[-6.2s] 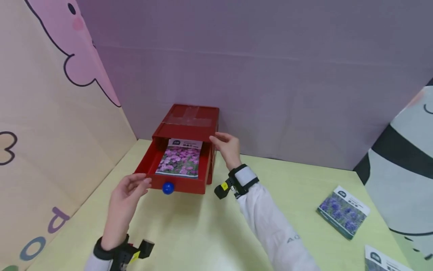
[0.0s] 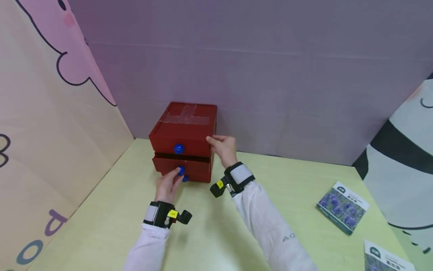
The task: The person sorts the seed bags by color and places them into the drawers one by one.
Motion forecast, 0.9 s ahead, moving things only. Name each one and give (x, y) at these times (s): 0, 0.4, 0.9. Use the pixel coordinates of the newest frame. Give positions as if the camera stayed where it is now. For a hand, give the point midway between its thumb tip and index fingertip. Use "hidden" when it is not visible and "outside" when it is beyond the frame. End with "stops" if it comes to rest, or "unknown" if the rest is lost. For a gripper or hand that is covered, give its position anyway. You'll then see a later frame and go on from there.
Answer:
red drawer with blue knob: (182, 166) (181, 169) (177, 176)
left hand: (180, 168) (177, 177) (173, 189)

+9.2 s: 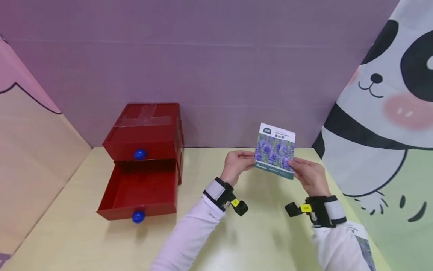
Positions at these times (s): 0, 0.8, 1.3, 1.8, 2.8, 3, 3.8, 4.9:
lavender seed bag: (275, 151) (250, 145) (229, 146) (210, 156) (170, 184) (170, 184) (161, 187) (154, 178)
left hand: (256, 158) (231, 156) (211, 161) (193, 174) (158, 206) (159, 207) (141, 202) (125, 188)
right hand: (290, 159) (268, 151) (249, 152) (230, 157) (194, 177) (193, 178) (183, 188) (175, 181)

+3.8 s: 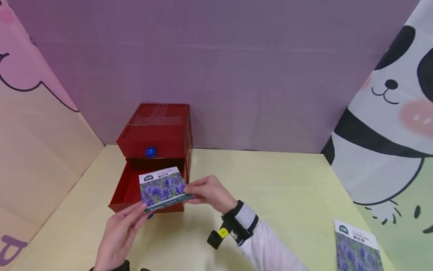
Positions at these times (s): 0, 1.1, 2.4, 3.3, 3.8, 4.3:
lavender seed bag: (164, 189) (158, 180) stops
left hand: (145, 202) (130, 189) (133, 174) (207, 169) (228, 170) (246, 177)
right hand: (185, 190) (178, 183) (183, 172) (230, 166) (253, 167) (277, 176)

